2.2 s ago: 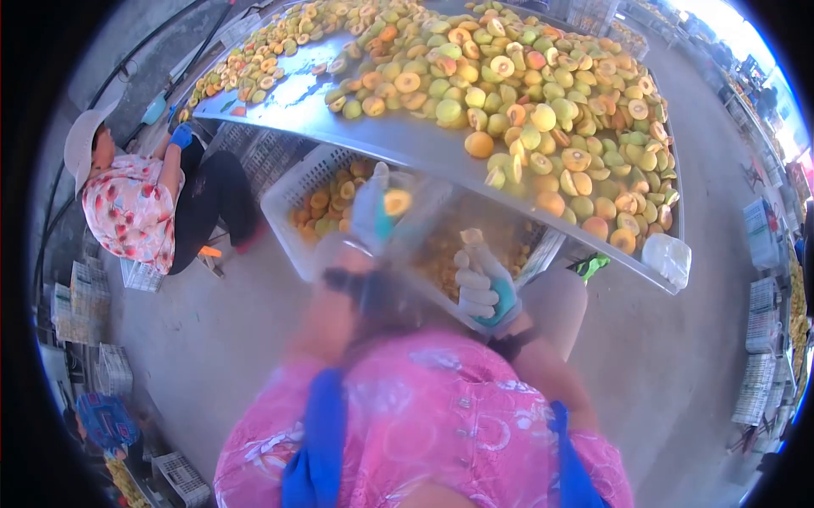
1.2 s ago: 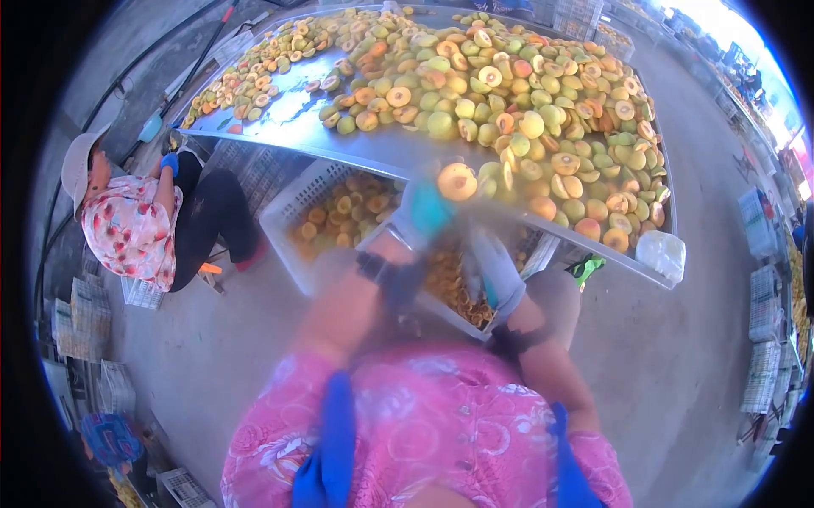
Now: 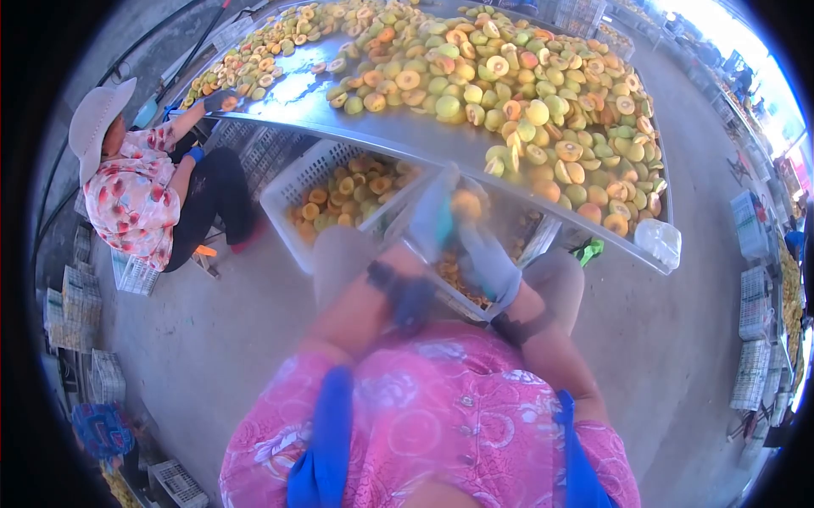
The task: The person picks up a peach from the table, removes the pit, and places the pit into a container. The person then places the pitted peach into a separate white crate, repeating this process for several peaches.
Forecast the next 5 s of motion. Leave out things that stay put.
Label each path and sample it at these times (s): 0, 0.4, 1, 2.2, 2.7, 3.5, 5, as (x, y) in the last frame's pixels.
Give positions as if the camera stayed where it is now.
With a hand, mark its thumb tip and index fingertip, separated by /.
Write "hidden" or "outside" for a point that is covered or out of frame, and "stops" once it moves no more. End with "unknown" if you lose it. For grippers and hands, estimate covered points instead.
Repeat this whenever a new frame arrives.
orange peach half: (466, 204) (461, 215) (452, 223) hidden hidden hidden hidden
yellow peach half: (495, 168) (495, 168) (495, 168) (493, 150) (466, 189) (465, 209) hidden
left hand: (450, 166)/(473, 186) (455, 176)/(469, 198) (443, 198)/(460, 211) (490, 152)/(490, 143) (461, 182)/(467, 174) (443, 184)/(464, 190) (508, 163)/(500, 141)
right hand: (469, 222)/(453, 236) (463, 231)/(451, 249) (455, 243)/(449, 262) (502, 219)/(486, 229) (482, 208)/(470, 217) (464, 228)/(455, 241) (502, 222)/(485, 234)

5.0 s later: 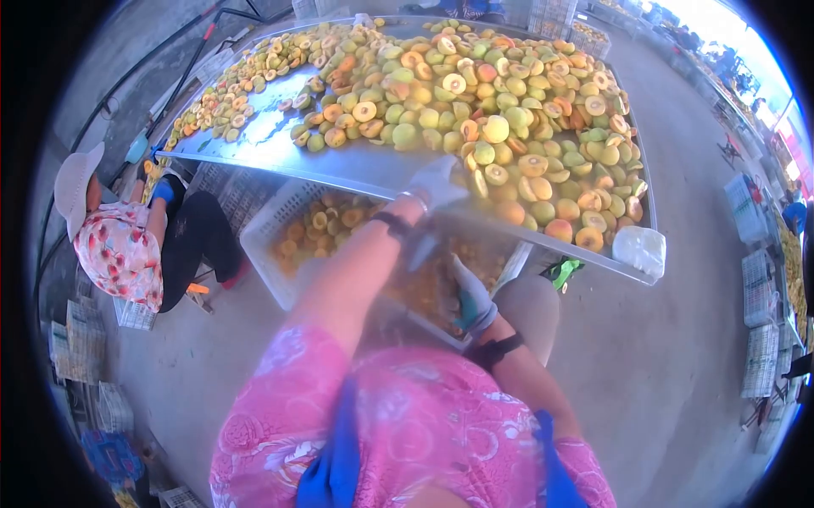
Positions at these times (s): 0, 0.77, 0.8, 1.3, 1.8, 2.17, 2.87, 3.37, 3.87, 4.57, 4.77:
yellow-green peach half: hidden (411, 239) (412, 243) (410, 261) (403, 267) (404, 250) (374, 235) (366, 243) (375, 242) (382, 266) (364, 246)
left hand: (464, 189)/(456, 166) (411, 247)/(415, 225) (410, 251)/(415, 229) (401, 247)/(427, 245) (407, 274)/(425, 252) (393, 260)/(405, 242) (353, 229)/(382, 222) (354, 238)/(378, 233) (344, 221)/(377, 221) (369, 228)/(398, 256) (339, 216)/(373, 233)
right hand: (455, 255)/(438, 268) (423, 249)/(431, 235) (421, 248)/(435, 227) (417, 268)/(426, 249) (424, 273)/(427, 255) (412, 262)/(409, 257) (390, 259)/(394, 262) (375, 264)/(382, 271) (372, 260)/(376, 275) (389, 289)/(377, 303) (384, 278)/(368, 303)

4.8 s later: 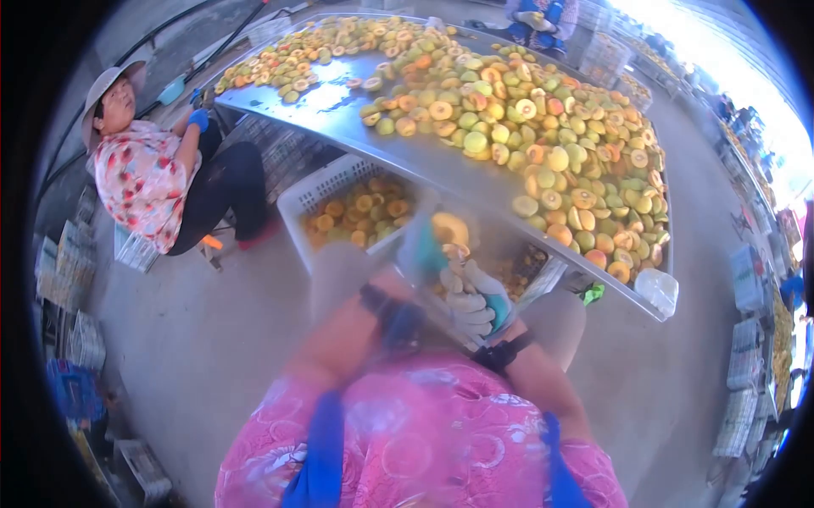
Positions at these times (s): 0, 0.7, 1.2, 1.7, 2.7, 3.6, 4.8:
small metal pitting knife: (454, 255) hidden hidden hidden (477, 233) hidden (509, 252)
pale yellow peach half: (524, 206) hidden hidden (476, 212) (474, 220) (478, 248) hidden
left hand: (431, 197)/(457, 221) (529, 212)/(522, 185) (535, 210)/(528, 196) (487, 219)/(484, 202) (456, 206)/(478, 207) (476, 217)/(487, 239) (452, 168)/(451, 167)
right hand: (474, 261)/(457, 281) (484, 270)/(482, 288) (491, 269)/(484, 288) (494, 251)/(484, 258) (473, 242)/(472, 234) (470, 274)/(460, 277) (511, 259)/(499, 268)

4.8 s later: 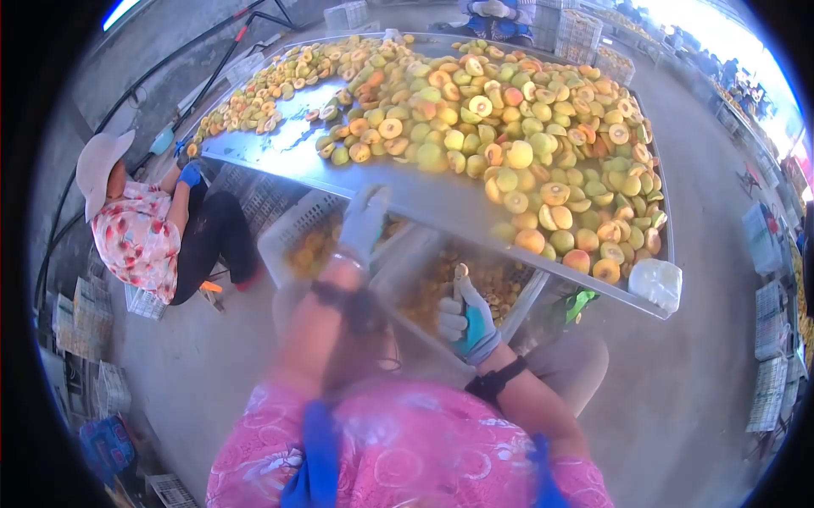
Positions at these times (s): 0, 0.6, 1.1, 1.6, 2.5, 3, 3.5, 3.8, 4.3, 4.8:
small metal pitting knife: (460, 273) (476, 263) (472, 258) hidden hidden hidden (442, 287) (464, 284) (482, 277) hidden
yellow-orange peach half: hidden (484, 191) (459, 229) (459, 247) (459, 256) (454, 272) (363, 222) hidden hidden hidden
yellow peach half: (515, 202) (515, 202) (515, 202) (515, 202) (515, 202) (515, 202) (515, 202) (515, 202) (489, 203) (456, 249)
left hand: (389, 194)/(393, 190) (488, 205)/(474, 177) (449, 211)/(469, 215) (442, 233)/(460, 231) (439, 228)/(461, 239) (450, 242)/(460, 265) (353, 198)/(364, 196) (469, 206)/(458, 182) (485, 200)/(484, 187) (448, 234)/(457, 233)
right hand: (466, 279)/(450, 293) (475, 264)/(462, 276) (476, 263)/(459, 275) (468, 269)/(462, 264) (465, 275)/(450, 295) (453, 284)/(439, 305) (452, 294)/(434, 312) (467, 285)/(457, 298) (480, 279)/(466, 288) (468, 273)/(459, 270)

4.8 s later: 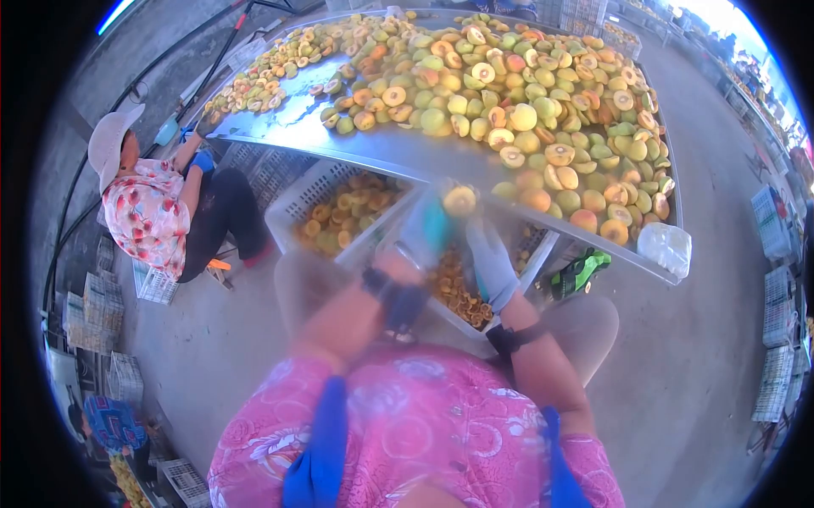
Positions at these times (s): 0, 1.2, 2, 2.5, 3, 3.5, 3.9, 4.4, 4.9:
small metal pitting knife: hidden hidden (441, 245) (459, 236) (476, 227) (460, 216) hidden hidden hidden
yellow peach half: (459, 201) (469, 218) (414, 216) hidden hidden hidden hidden hidden hidden
green-skinned peach half: (504, 192) (504, 192) (504, 192) (491, 191) (475, 191) (457, 191) (448, 208) (457, 213) (459, 221)
left hand: (452, 190)/(461, 190) (463, 183)/(478, 219) (388, 183)/(409, 205) (508, 196)/(510, 185) (483, 180)/(478, 160) (453, 195)/(461, 177) (433, 195)/(445, 184) (445, 196)/(459, 192) (443, 183)/(465, 209)
right hand: (473, 226)/(463, 224) (471, 233)/(454, 253) (457, 243)/(440, 260) (461, 241)/(452, 260) (480, 226)/(459, 237) (473, 216)/(452, 234) (465, 223)/(453, 235) (465, 228)/(453, 235) (462, 238)/(448, 255)

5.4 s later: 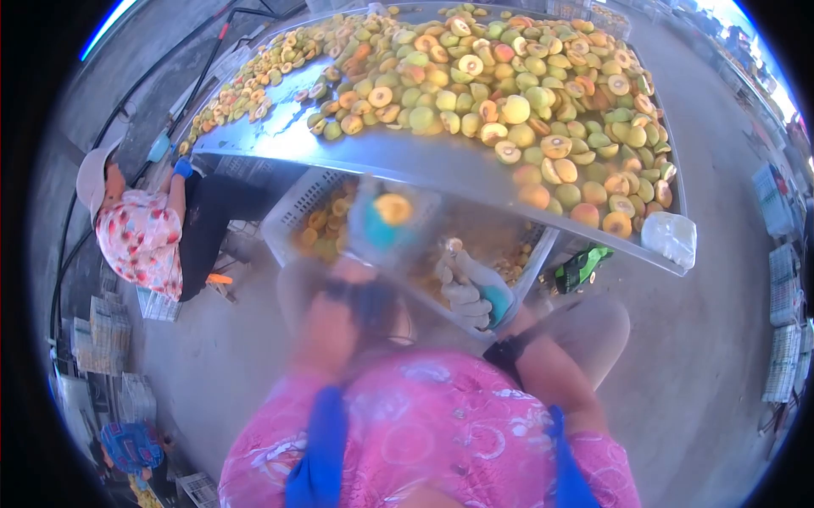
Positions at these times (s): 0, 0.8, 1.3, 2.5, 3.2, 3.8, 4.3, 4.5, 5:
small metal pitting knife: (454, 248) (483, 231) (500, 221) hidden hidden hidden (430, 256) (445, 238) (476, 226)
yellow peach half: (507, 152) (504, 152) (492, 168) (472, 210) (470, 217) (451, 229) (434, 239) (363, 201) hidden
left hand: (372, 178)/(398, 182) (508, 160)/(502, 137) (496, 170)/(497, 159) (466, 200)/(477, 191) (452, 185)/(478, 205) (456, 197)/(468, 235) (410, 185)/(430, 218) (350, 172)/(369, 184) (502, 141)/(493, 119)
right hand: (465, 249)/(446, 269) (480, 239)/(464, 256) (499, 227)/(485, 233) (479, 237)/(477, 225) (469, 238)/(457, 244) (465, 247)/(453, 271) (446, 254)/(439, 278) (461, 247)/(442, 266) (480, 229)/(464, 246)

